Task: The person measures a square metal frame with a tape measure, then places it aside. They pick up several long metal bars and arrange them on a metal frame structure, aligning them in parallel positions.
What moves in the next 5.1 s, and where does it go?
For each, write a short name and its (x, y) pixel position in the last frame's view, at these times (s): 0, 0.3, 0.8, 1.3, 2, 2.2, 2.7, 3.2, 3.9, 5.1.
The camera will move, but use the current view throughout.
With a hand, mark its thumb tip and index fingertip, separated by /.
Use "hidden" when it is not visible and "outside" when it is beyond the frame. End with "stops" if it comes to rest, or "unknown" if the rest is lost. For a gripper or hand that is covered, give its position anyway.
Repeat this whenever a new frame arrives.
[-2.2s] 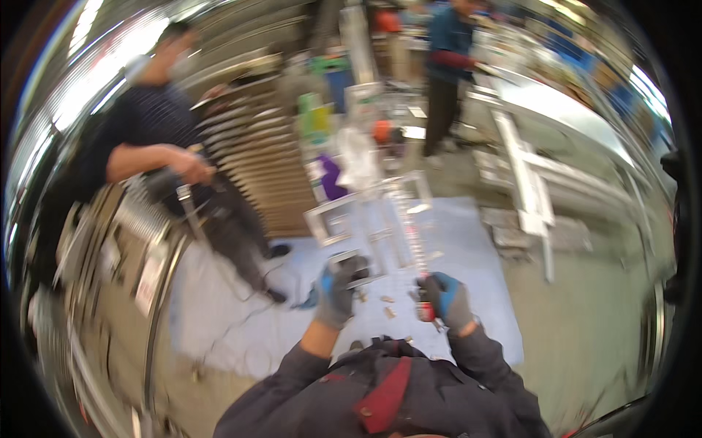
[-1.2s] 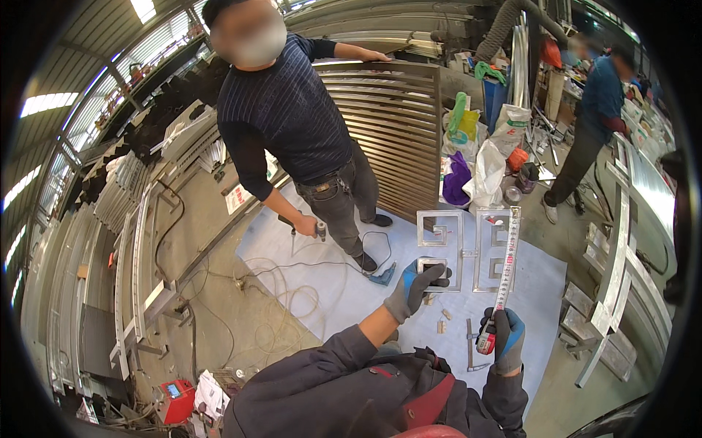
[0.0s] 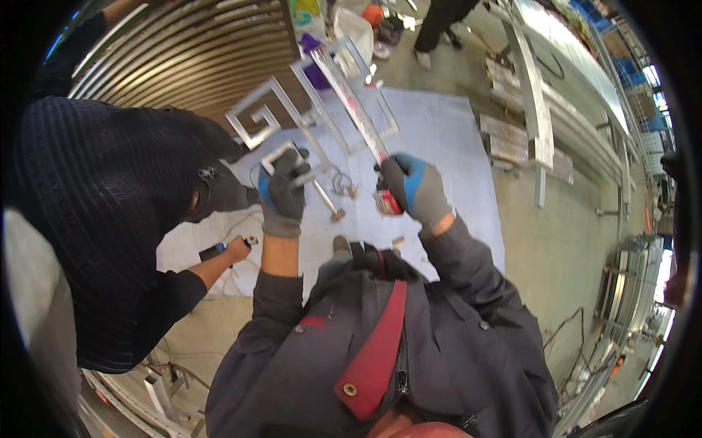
square silver metal fretwork frame: (310, 117) (312, 113) (312, 106) (308, 105) (310, 106) (317, 120) (331, 123) (373, 124) (400, 127) (384, 141)
red tape measure: (387, 201) (386, 200) (387, 191) (384, 189) (387, 194) (383, 200) (402, 204) (428, 199) (451, 196) (442, 197)
left hand: (288, 155)/(292, 151) (288, 151)/(291, 147) (289, 142)/(294, 139) (287, 142)/(288, 136) (284, 155)/(288, 144) (288, 158)/(292, 150) (305, 159)/(308, 157) (345, 168)/(347, 161) (379, 171)/(378, 162) (366, 183)/(363, 173)
right hand: (387, 162)/(382, 171) (387, 160)/(382, 169) (388, 152)/(383, 160) (385, 150)/(382, 159) (388, 157)/(385, 162) (383, 170)/(383, 171) (401, 171)/(393, 178) (427, 169)/(415, 176) (450, 170)/(434, 173) (435, 169)/(428, 178)

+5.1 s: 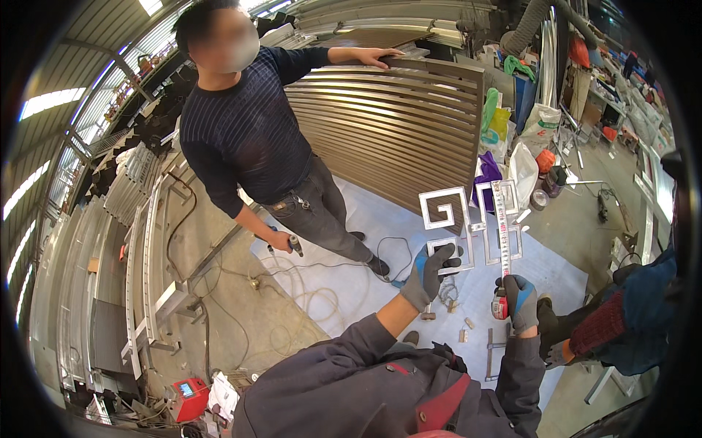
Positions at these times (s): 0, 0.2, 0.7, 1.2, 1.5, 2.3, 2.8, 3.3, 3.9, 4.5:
square silver metal fretwork frame: (476, 227) (477, 232) (470, 237) (464, 243) (464, 243) (462, 246) (455, 264) (497, 317) (467, 368) (380, 403)
red tape measure: (500, 306) (500, 310) (496, 325) (497, 330) (496, 330) (497, 330) (485, 356) (506, 391) (536, 400) (461, 421)
left hand: (448, 247)/(452, 244) (448, 252)/(452, 247) (438, 260)/(444, 260) (434, 268)/(440, 263) (436, 270)/(442, 264) (430, 270)/(439, 266) (420, 291)/(429, 284) (467, 341)/(471, 339) (431, 378)/(433, 370) (343, 405)/(348, 401)
right hand: (507, 278)/(499, 285) (506, 281)/(498, 287) (507, 294)/(497, 299) (507, 297)/(496, 305) (506, 300)/(496, 305) (509, 299)/(497, 306) (501, 325)/(491, 330) (521, 362)/(507, 369) (529, 381)/(523, 389) (438, 401)/(451, 404)

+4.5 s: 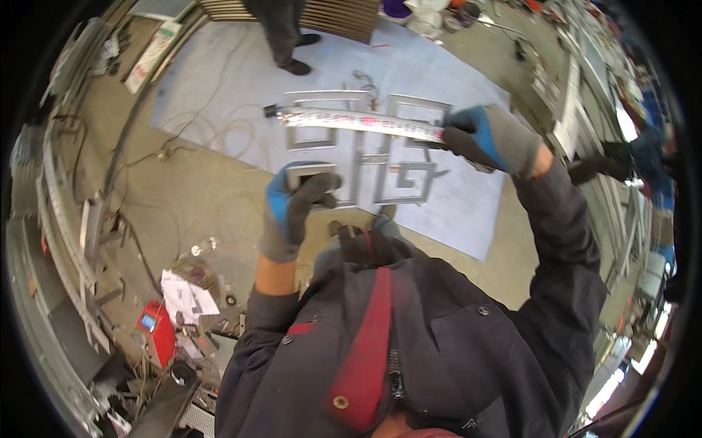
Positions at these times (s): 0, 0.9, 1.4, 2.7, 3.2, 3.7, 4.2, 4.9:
square silver metal fretwork frame: (372, 159) (356, 196) (324, 218) (202, 306) (211, 271) (179, 261) (123, 264) (93, 272)
red tape measure: (479, 160) (508, 147) (468, 134) (216, 232) (222, 185) (189, 164) (110, 186) (70, 215)
left hand: (325, 177)/(328, 173) (310, 233)/(310, 223) (291, 266)/(288, 254) (202, 336)/(205, 326) (209, 308)/(212, 300) (179, 299)/(182, 290) (124, 293)/(122, 288) (94, 299)/(93, 293)
right hand: (447, 134)/(456, 146) (471, 125)/(478, 133) (427, 121)/(437, 123) (199, 249)/(211, 226) (203, 199)/(222, 186) (167, 182)/(188, 171) (100, 200)/(109, 186) (65, 220)/(68, 210)

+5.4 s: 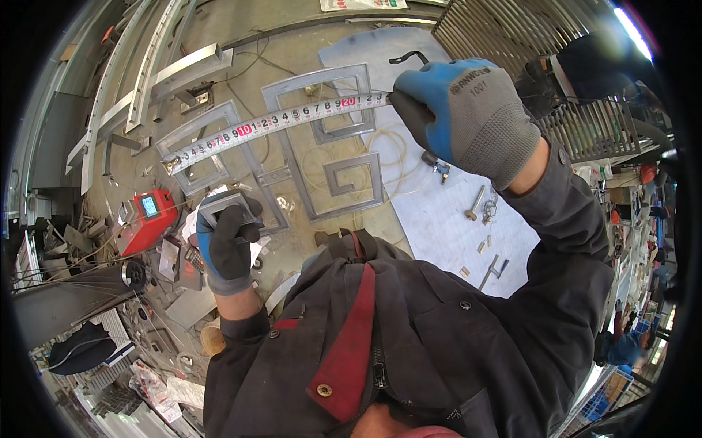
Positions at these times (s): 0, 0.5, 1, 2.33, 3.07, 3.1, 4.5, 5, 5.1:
square silver metal fretwork frame: (273, 174) (269, 170) (273, 158) (450, 203) (293, 208) (286, 206) outside outside outside
red tape measure: (422, 113) (417, 107) (409, 112) (541, 226) (387, 176) (377, 172) outside outside outside
left hand: (232, 208)/(235, 192) (228, 204)/(232, 188) (241, 211)/(236, 206) (407, 196)/(408, 192) (259, 223)/(264, 217) (250, 224)/(255, 219) outside outside outside
right hand: (400, 100)/(412, 93) (401, 94)/(408, 83) (406, 107)/(416, 103) (539, 226)/(539, 227) (378, 171)/(390, 171) (363, 169)/(375, 169) outside outside outside

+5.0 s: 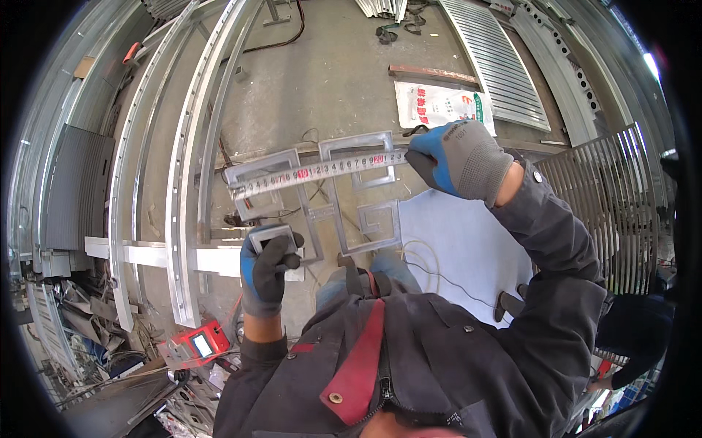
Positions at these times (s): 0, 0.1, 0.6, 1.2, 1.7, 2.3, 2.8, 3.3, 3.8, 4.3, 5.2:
square silver metal fretwork frame: (320, 210) (313, 179) (300, 76) (334, 10) outside outside outside outside outside outside outside
red tape measure: (431, 164) (419, 133) (369, 37) outside outside outside outside outside outside outside outside
left hand: (279, 239)/(283, 233) (271, 208)/(275, 203) (273, 94)/(276, 95) (312, 15)/(313, 18) outside outside outside outside outside outside outside
right hand: (415, 159)/(425, 158) (405, 130)/(416, 130) (360, 36)/(365, 38) outside outside outside outside outside outside outside outside

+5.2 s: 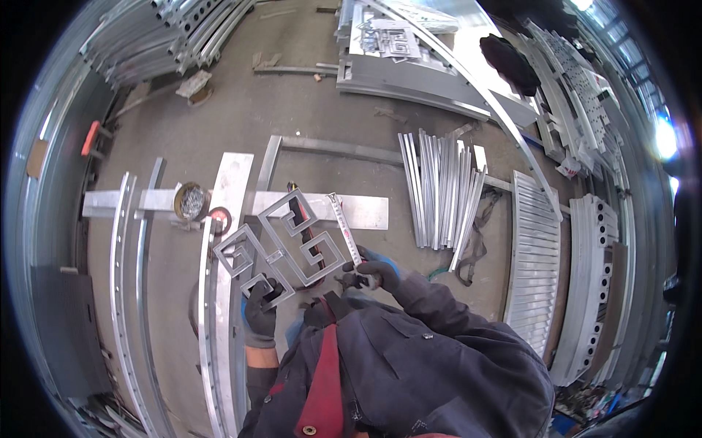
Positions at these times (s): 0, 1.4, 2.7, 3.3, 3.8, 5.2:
square silver metal fretwork frame: (275, 255) (514, 191) (496, 66) (481, 68) (481, 68) (475, 39)
red tape measure: (367, 280) (459, 257) (500, 98) (490, 99) (491, 96) hidden
left hand: (258, 285)/(261, 275) (382, 231)/(381, 225) (431, 81)/(430, 90) (423, 86)/(421, 94) (424, 83)/(421, 91) (479, 60)/(476, 48)
right hand: (359, 266)/(347, 245) (461, 241)/(445, 235) (505, 88)/(498, 89) (489, 85)/(487, 93) (487, 87)/(496, 91) (393, 64)/(385, 71)

